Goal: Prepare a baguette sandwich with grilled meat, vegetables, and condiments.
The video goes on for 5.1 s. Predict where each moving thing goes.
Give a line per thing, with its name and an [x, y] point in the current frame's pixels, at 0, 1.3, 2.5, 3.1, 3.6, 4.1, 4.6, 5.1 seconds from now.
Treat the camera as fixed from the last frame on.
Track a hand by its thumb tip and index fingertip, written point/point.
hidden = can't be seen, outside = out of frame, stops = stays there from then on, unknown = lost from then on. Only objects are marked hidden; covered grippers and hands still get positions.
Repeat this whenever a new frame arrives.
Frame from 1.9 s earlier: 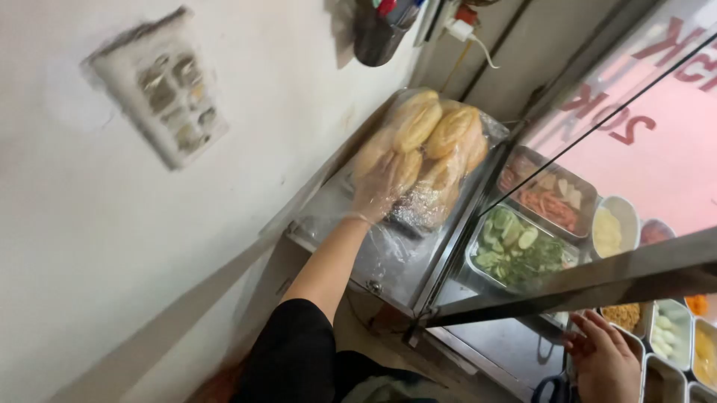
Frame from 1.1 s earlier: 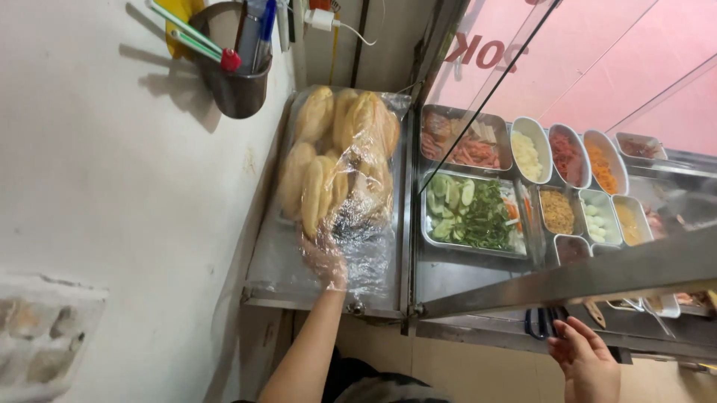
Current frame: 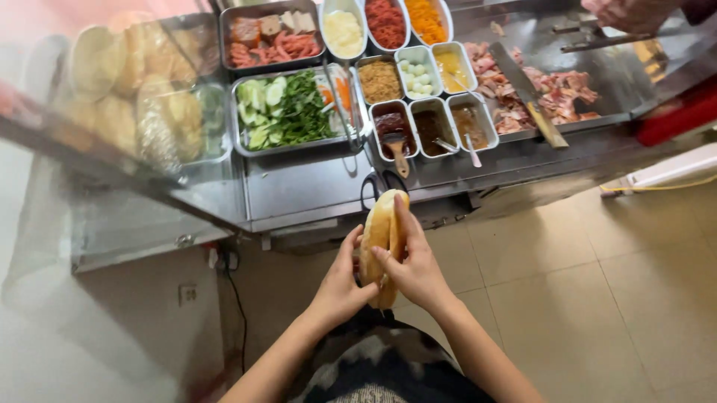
split baguette roll: [384, 246] [396, 153] [402, 136] [412, 125] [399, 121] [543, 138] [610, 148] [603, 134]
metal sauce spoon: [444, 144] [444, 144] [448, 117] [429, 92] [447, 123] [475, 123] stops
left hand: [380, 282]/[360, 225] [382, 142]/[380, 144] [391, 116]/[398, 121] [410, 108]/[388, 105] [390, 104]/[391, 104] [543, 129]/[534, 125] [613, 140]/[602, 139] [604, 133]/[589, 113]
right hand: [377, 249]/[400, 194] [412, 130]/[397, 130] [471, 139]/[478, 149] [449, 119]/[462, 121] [458, 143]/[469, 149] [672, 144]/[645, 153] outside/[705, 90] outside

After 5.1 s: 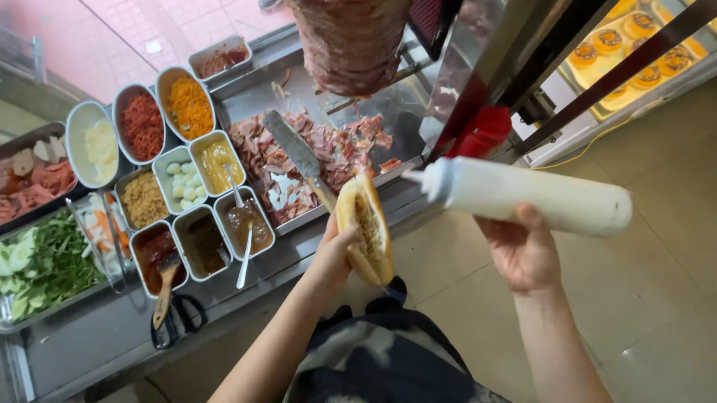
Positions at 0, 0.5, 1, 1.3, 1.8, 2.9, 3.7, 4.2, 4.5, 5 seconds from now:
split baguette roll: [365, 229] [367, 230] [372, 214] [373, 212] [383, 218] [342, 226] [289, 223] [293, 237] [248, 250] [188, 259]
white squeeze bottle: [527, 196] [489, 208] [477, 172] [482, 213] [535, 133] [516, 113] [516, 113] [516, 113] [516, 113] hidden
red squeeze bottle: [479, 134] [479, 134] [479, 134] [479, 134] [479, 134] [442, 191] [331, 211] [406, 199] [478, 168] [485, 154]
left hand: [357, 235]/[353, 202] [339, 245]/[351, 197] [363, 231]/[348, 179] [366, 225]/[351, 177] [370, 228]/[367, 185] [332, 236]/[316, 195] [276, 231]/[269, 195] [279, 241]/[275, 202] [226, 242]/[239, 215] [158, 258]/[185, 239]
right hand: [538, 203]/[520, 180] [442, 235]/[462, 203] [424, 194]/[457, 162] [447, 227]/[471, 199] [528, 129]/[507, 137] [429, 206]/[443, 170] [322, 238]/[333, 199] [409, 191]/[420, 180] [481, 159]/[444, 202] [444, 184]/[435, 188]

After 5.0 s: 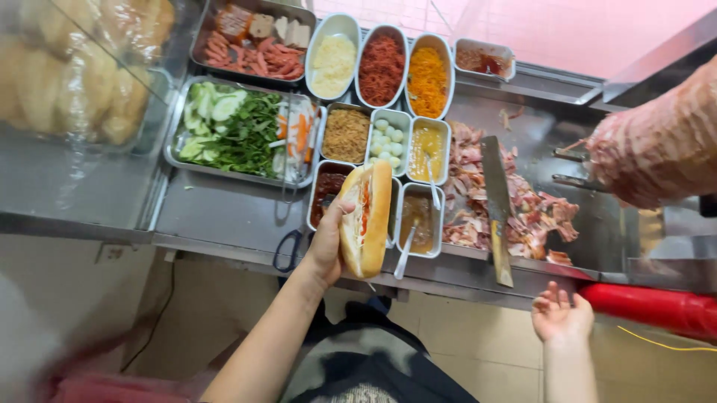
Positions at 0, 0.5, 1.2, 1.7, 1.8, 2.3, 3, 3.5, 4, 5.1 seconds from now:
split baguette roll: [365, 219] [217, 187] [291, 181] [332, 187] [334, 188] [399, 169] [396, 159] [382, 157] [368, 144] [368, 164]
metal tongs: [294, 151] [284, 138] [465, 192] [454, 180] [456, 176] [488, 188] [412, 183] [396, 167] [380, 189] [472, 190]
portion of sliced grilled meat: hidden hidden hidden hidden hidden [484, 143] [394, 140] [377, 142] [363, 133] [370, 159]
left hand: [350, 203]/[368, 197] [199, 187]/[207, 159] [274, 171]/[287, 150] [322, 176]/[334, 161] [324, 178]/[334, 163] [396, 163]/[396, 137] [383, 169]/[384, 131] [365, 173]/[370, 129] [347, 155]/[354, 120] [354, 161]/[368, 136]
right hand: [579, 293]/[564, 288] [269, 177]/[287, 165] [456, 222]/[484, 212] [455, 203]/[467, 186] [456, 205]/[466, 190] [481, 226]/[499, 210] [413, 228]/[438, 201] [397, 208]/[415, 185] [388, 235]/[407, 212] [467, 215]/[485, 205]

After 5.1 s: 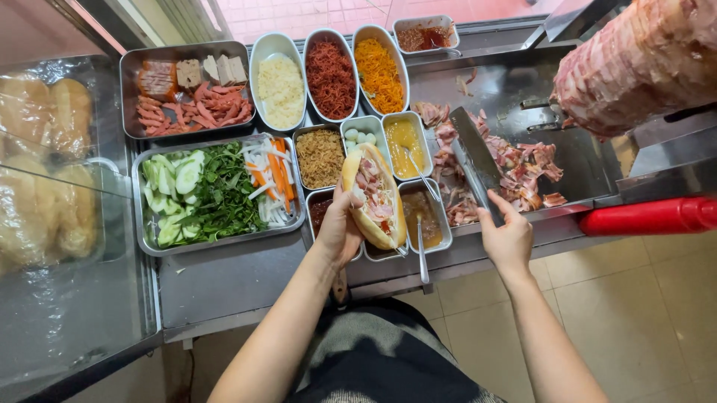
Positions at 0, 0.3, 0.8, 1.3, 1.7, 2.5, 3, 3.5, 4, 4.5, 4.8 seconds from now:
split baguette roll: [373, 197] [385, 195] [388, 200] [384, 197] [371, 184] [344, 187] [343, 205] [343, 223] [350, 223] [356, 225] [344, 223]
metal tongs: [478, 182] [483, 197] [472, 212] [484, 209] [420, 246] [413, 263] [451, 215] [463, 179] [462, 205] stops
portion of sliced grilled meat: [373, 190] [386, 190] [389, 194] [385, 193] [371, 179] [342, 184] [343, 202] [344, 219] [352, 222] [355, 225] [341, 224]
left hand: [360, 201]/[360, 165] [371, 199]/[371, 165] [374, 204]/[376, 170] [371, 205]/[372, 169] [358, 203]/[353, 160] [328, 201]/[339, 178] [333, 217]/[341, 194] [328, 226]/[334, 207] [337, 243]/[335, 199] [310, 241]/[342, 213] [318, 235]/[339, 210]
right hand: [480, 207]/[492, 191] [491, 224]/[501, 208] [477, 238]/[494, 222] [495, 249]/[504, 225] [441, 290]/[450, 253] [439, 301]/[441, 267] [458, 265]/[469, 234] [470, 213]/[487, 195] [377, 234]/[376, 198] [408, 223]/[397, 196] [400, 233]/[401, 222]

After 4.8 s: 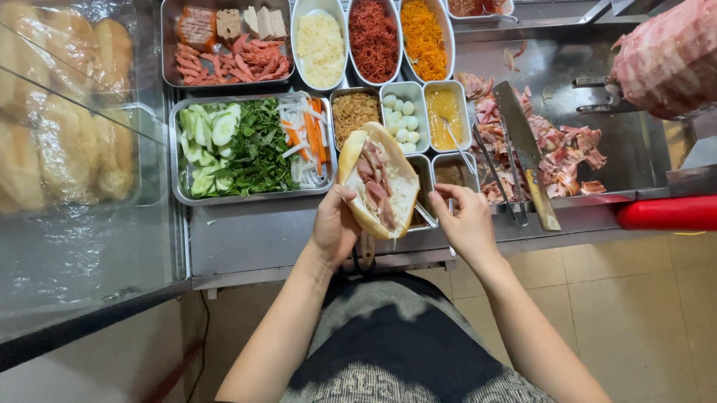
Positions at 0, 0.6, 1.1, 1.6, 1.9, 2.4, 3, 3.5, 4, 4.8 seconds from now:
split baguette roll: [378, 180] [362, 179] [360, 181] [368, 186] [379, 188] [380, 190] [358, 212] [332, 334] outside outside
metal sauce spoon: [425, 214] [422, 208] [433, 215] [434, 214] [414, 197] [427, 182] [428, 217] [428, 217] hidden hidden
metal tongs: [501, 175] [501, 175] [501, 175] [501, 175] [501, 175] [501, 175] [509, 166] [518, 149] outside outside
portion of sliced grilled meat: [375, 180] [362, 179] [360, 181] [369, 186] [379, 184] [381, 185] [358, 204] [328, 325] hidden hidden
left hand: [351, 188]/[374, 167] [344, 186]/[353, 160] [342, 189]/[348, 159] [355, 193]/[352, 156] [368, 195]/[362, 156] [363, 198]/[367, 167] [324, 196]/[358, 191] [288, 347]/[326, 288] outside outside
right hand: [432, 198]/[433, 187] [434, 216]/[450, 220] [460, 232]/[466, 240] [483, 248]/[487, 249] [447, 230]/[458, 236] [461, 220]/[471, 224] [482, 204]/[486, 208] [512, 198]/[522, 192] outside outside

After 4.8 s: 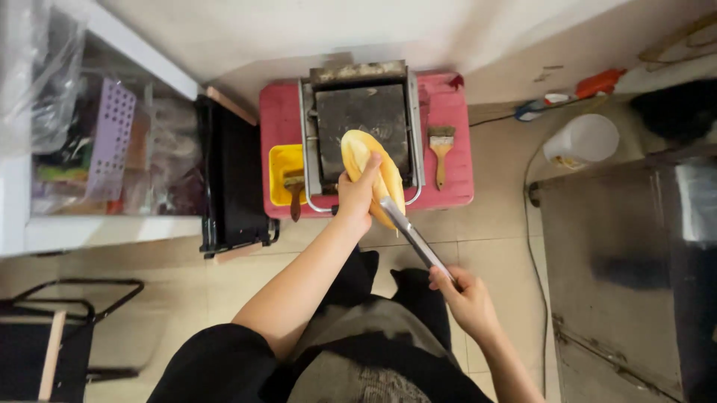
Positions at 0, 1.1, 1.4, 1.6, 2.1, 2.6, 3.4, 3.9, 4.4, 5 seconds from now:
split baguette roll: [373, 177] [357, 127] [357, 123] hidden hidden hidden hidden hidden hidden hidden
metal tongs: [417, 240] [380, 172] [373, 153] [372, 157] [366, 172] [448, 225] outside outside outside outside
sandwich press lid with handle: [361, 125] [360, 55] [355, 47] [351, 62] [351, 105] [356, 109] hidden hidden hidden hidden
left hand: [375, 156]/[372, 159] [349, 10]/[325, 64] [353, 26]/[327, 74] [356, 76]/[346, 109] [358, 180]/[344, 170] [363, 172]/[359, 163] [629, 284]/[613, 276] [678, 272]/[679, 267] [670, 170]/[666, 169] [670, 115]/[665, 97]
right hand: [435, 270]/[436, 288] [389, 198]/[392, 212] [379, 170]/[380, 184] [373, 165]/[373, 181] [368, 188]/[373, 187] [455, 252]/[452, 269] outside outside outside [697, 339]/[704, 366]

